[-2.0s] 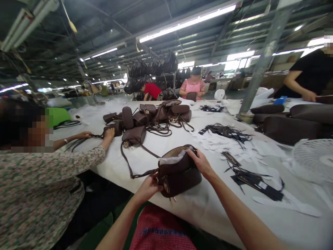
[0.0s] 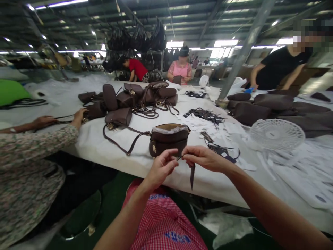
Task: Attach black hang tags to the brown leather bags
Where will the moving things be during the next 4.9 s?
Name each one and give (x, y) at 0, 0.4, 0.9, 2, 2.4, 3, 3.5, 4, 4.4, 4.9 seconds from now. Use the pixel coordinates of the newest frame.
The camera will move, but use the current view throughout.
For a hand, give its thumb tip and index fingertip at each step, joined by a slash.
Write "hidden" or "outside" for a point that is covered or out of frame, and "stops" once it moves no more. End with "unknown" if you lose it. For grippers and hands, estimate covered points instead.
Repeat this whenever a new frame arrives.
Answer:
black hang tag with string: (192, 174) (178, 183) (153, 136) (166, 140) (170, 142) (166, 143) stops
left hand: (178, 162)/(177, 152) (162, 162)/(163, 168) (146, 141)/(149, 142) (150, 138)/(152, 137) (147, 137)/(149, 139) (142, 135)/(143, 136) stops
right hand: (183, 157)/(185, 162) (168, 169)/(167, 166) (155, 141)/(158, 145) (150, 130)/(152, 130) (150, 133)/(149, 131) (145, 132)/(147, 135) (147, 131)/(148, 135) stops

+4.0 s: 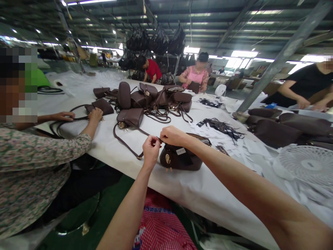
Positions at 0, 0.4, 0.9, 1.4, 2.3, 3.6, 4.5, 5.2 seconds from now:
black hang tag with string: (183, 156) (184, 155) (183, 157) (184, 155) (184, 155) (187, 153) (187, 151) (187, 150)

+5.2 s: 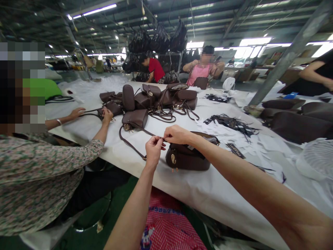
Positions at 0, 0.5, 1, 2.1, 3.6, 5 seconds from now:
black hang tag with string: (193, 149) (192, 149) (183, 151) (167, 157) stops
left hand: (163, 139)/(162, 141) (163, 139)/(162, 140) (162, 136)/(160, 136) (159, 138)/(155, 133) (161, 137)/(159, 131) (162, 136)/(163, 138)

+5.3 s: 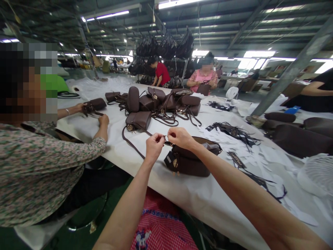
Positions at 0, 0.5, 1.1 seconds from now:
black hang tag with string: (170, 160) (171, 160) (164, 146)
right hand: (170, 137)/(169, 139) (169, 151)/(169, 154) (163, 148)/(164, 152)

